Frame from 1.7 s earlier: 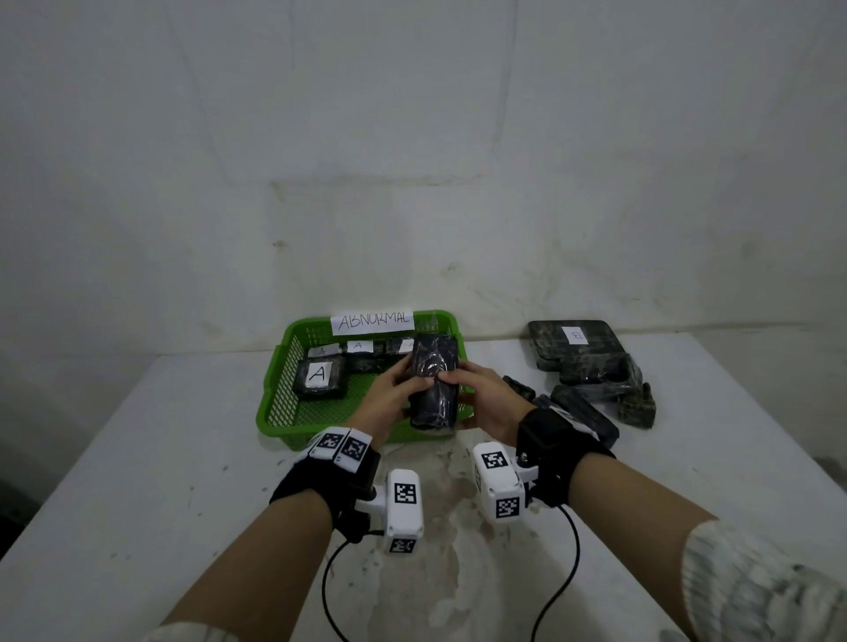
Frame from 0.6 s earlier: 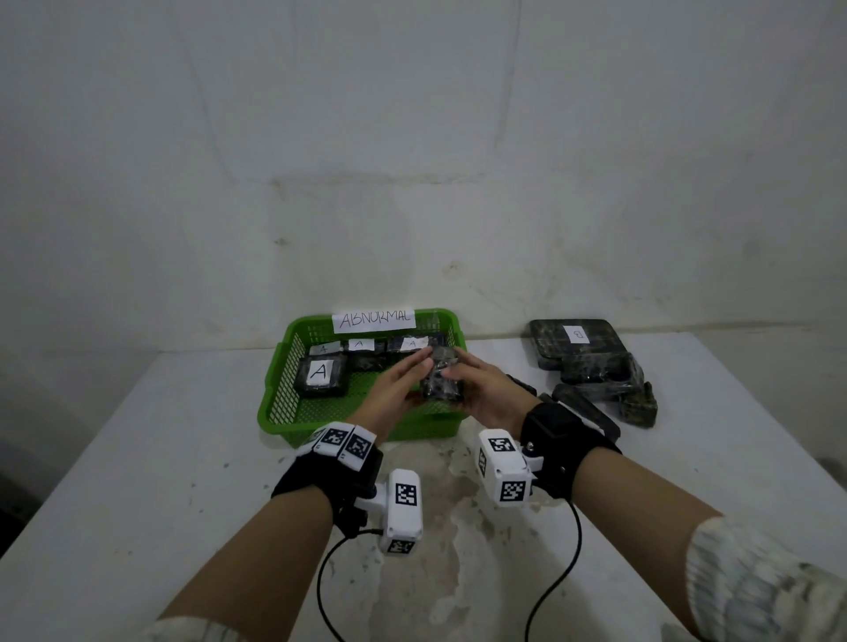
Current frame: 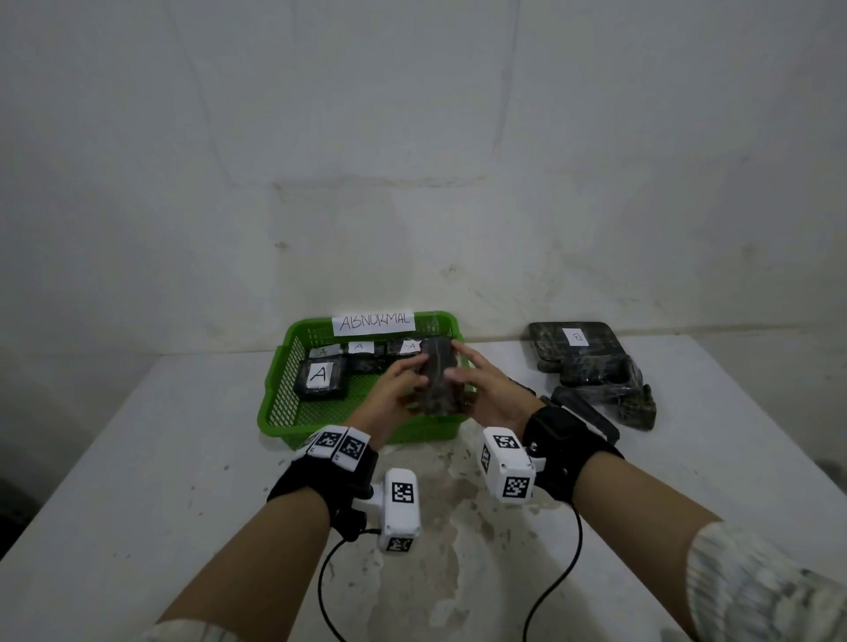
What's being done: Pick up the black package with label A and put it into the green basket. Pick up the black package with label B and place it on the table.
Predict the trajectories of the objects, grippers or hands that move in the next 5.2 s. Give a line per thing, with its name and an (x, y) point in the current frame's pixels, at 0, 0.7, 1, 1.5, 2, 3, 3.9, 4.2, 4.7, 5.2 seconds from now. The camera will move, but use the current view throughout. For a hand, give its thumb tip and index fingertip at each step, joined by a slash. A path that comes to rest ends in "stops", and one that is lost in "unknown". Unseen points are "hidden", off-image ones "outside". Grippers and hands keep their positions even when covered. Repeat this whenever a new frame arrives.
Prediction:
long black package with label A: (439, 376) (442, 387) (436, 385) (428, 386) (423, 393) (389, 399) (378, 371) stops
left hand: (427, 379)/(432, 361) (429, 377)/(422, 365) (437, 385)/(419, 360) (429, 364)/(414, 362) (402, 367)/(401, 368) (355, 388)/(345, 392) (283, 389)/(271, 383) (279, 396)/(264, 381) (373, 371)/(341, 346) (486, 359)/(455, 342)
right hand: (443, 375)/(446, 343) (447, 419)/(439, 364) (442, 417)/(433, 363) (435, 419)/(424, 367) (418, 360)/(418, 367) (399, 389)/(417, 392) (395, 372)/(403, 378) (397, 372)/(404, 384) (429, 332)/(438, 327) (546, 354)/(557, 340)

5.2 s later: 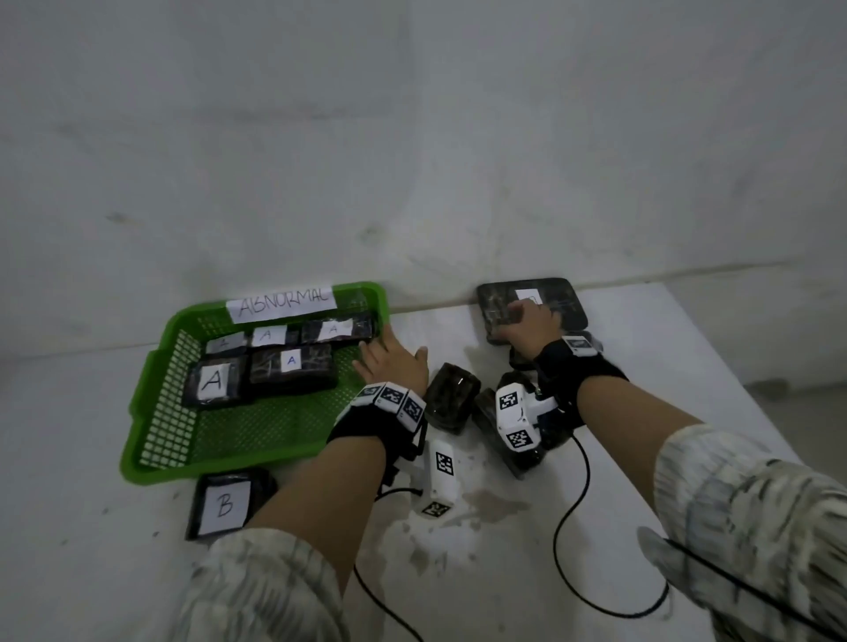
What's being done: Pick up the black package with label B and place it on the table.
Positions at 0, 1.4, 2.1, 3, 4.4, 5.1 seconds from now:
shiny black package with label B: hidden (449, 398) (398, 462) (405, 437) (405, 435) (397, 470)
left hand: (419, 345)/(381, 324) (413, 371)/(394, 353) (371, 395)/(389, 390) (396, 419)/(392, 378) (383, 453)/(367, 396) (387, 438)/(417, 443)
right hand: (492, 333)/(507, 311) (455, 351)/(432, 367) (406, 409)/(389, 402) (406, 430)/(406, 403) (417, 427)/(430, 386) (418, 411)/(401, 409)

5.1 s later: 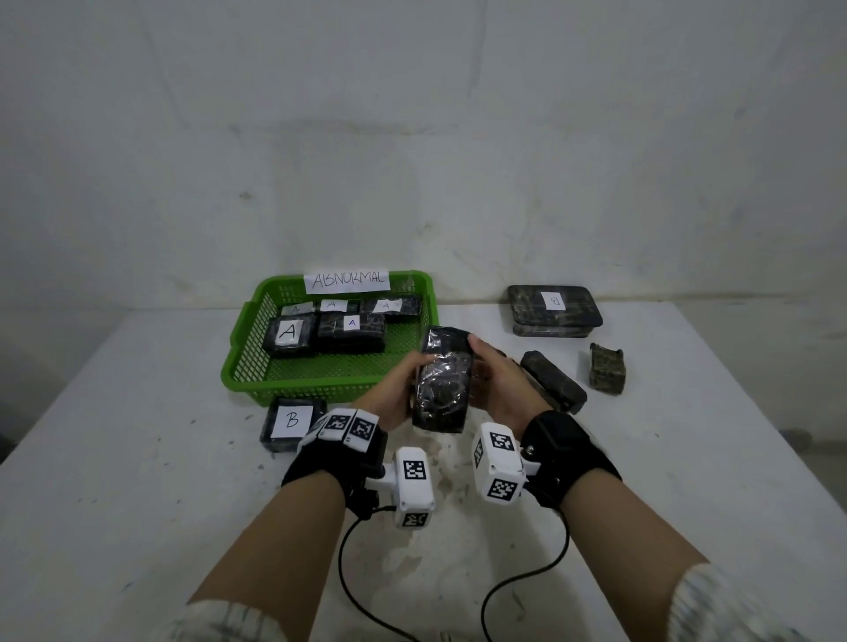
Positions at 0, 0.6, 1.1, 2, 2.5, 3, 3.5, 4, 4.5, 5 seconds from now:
shiny black package with label B: (443, 379) (451, 392) (451, 384) (447, 372) (458, 367) (454, 361) (459, 364) (456, 361) (457, 374) (458, 386)
left hand: (437, 356)/(458, 368) (445, 357)/(441, 346) (444, 364)/(439, 341) (440, 366)/(440, 340) (444, 366)/(440, 328) (442, 375)/(435, 338) (440, 378)/(440, 339) (438, 384)/(433, 340) (432, 374)/(437, 344) (458, 360)/(440, 335)
right hand: (462, 338)/(447, 345) (454, 350)/(458, 343) (456, 361)/(454, 343) (460, 361)/(455, 340) (448, 377)/(453, 337) (458, 368)/(455, 338) (456, 384)/(459, 343) (448, 387)/(454, 342) (488, 338)/(486, 358) (464, 346)/(481, 353)

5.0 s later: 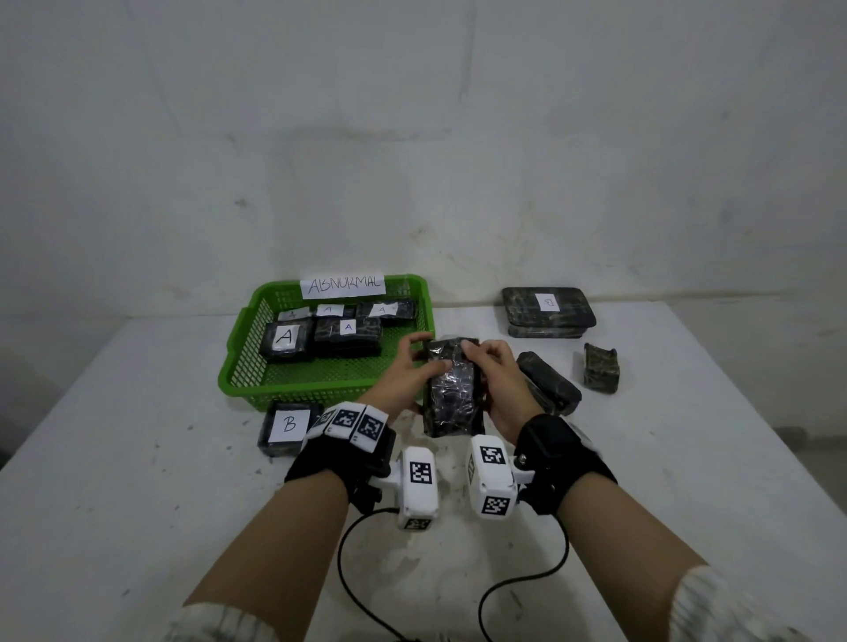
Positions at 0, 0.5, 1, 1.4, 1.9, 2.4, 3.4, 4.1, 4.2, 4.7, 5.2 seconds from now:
shiny black package with label B: (453, 387) (455, 383) (454, 373) (452, 370) (440, 367) (431, 378) (444, 386) (442, 364) (447, 362) (441, 369) (450, 369)
left hand: (452, 360)/(434, 336) (444, 358)/(429, 335) (445, 375)/(421, 339) (448, 381)/(426, 341) (435, 383)/(417, 338) (438, 355)/(410, 343) (445, 367)/(430, 336) (438, 368)/(424, 333) (438, 375)/(425, 337) (420, 341)/(438, 336) (436, 363)/(438, 344)
right hand: (458, 346)/(475, 354) (450, 368)/(467, 351) (463, 367)/(464, 344) (450, 383)/(462, 344) (454, 371)/(458, 340) (457, 372)/(450, 355) (452, 358)/(447, 348) (443, 378)/(447, 351) (445, 374)/(447, 351) (451, 356)/(460, 328) (454, 369)/(456, 347)

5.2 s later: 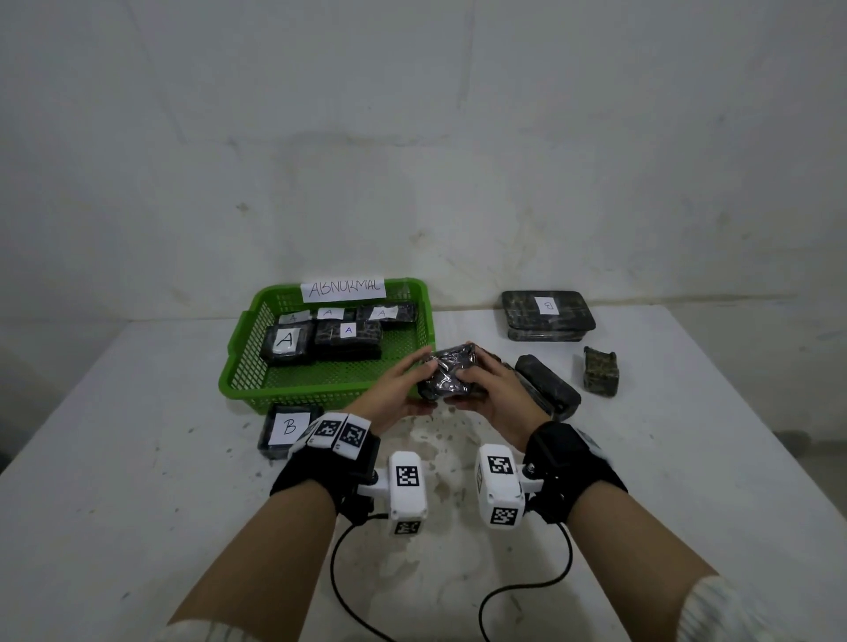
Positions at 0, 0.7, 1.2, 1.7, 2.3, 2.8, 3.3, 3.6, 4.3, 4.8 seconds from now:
shiny black package with label B: (450, 372) (457, 370) (461, 362) (458, 368) (454, 372) (449, 366) (449, 366) (444, 357) (439, 352) (454, 352)
left hand: (436, 366)/(438, 347) (431, 351)/(441, 346) (411, 351)/(410, 328) (437, 372)/(426, 345) (440, 358)/(441, 344) (437, 360)/(437, 337) (436, 374)/(437, 333) (414, 340)/(407, 329) (408, 342)/(397, 333) (422, 336)/(421, 323)
right hand: (454, 372)/(456, 350) (438, 387)/(462, 342) (499, 339)/(474, 359) (505, 333)/(482, 373) (470, 342)/(446, 357) (447, 360)/(439, 362) (441, 374)/(441, 351) (467, 396)/(452, 334) (481, 350)/(466, 345) (470, 367)/(483, 339)

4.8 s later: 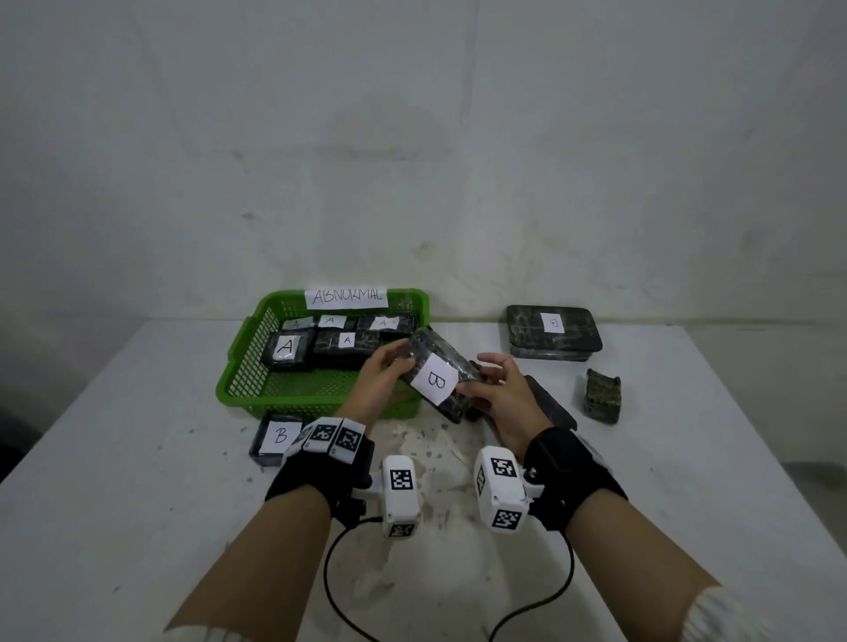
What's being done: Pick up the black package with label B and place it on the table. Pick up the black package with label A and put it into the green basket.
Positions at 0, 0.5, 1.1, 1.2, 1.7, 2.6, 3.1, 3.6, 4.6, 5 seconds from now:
shiny black package with label B: (442, 375) (414, 417) (330, 447) (327, 446) (320, 455) hidden hidden hidden hidden hidden
small black package with red A label: hidden hidden (456, 390) (456, 390) (456, 390) (461, 384) (465, 366) (436, 377) (410, 375) (417, 373)
left hand: (409, 357)/(411, 343) (394, 425)/(383, 411) (311, 461)/(313, 477) (308, 460)/(303, 463) (316, 434)/(309, 448) (416, 400)/(404, 393) (420, 399)/(405, 392) (435, 362)/(439, 341) (410, 362)/(405, 352) (407, 371)/(408, 348)
right hand: (457, 391)/(473, 362) (410, 381)/(418, 363) (341, 460)/(345, 429) (340, 462)/(337, 431) (360, 436)/(366, 423) (458, 410)/(460, 361) (460, 363)/(482, 355) (454, 351)/(440, 381) (421, 376)/(416, 365) (421, 386)/(426, 363)

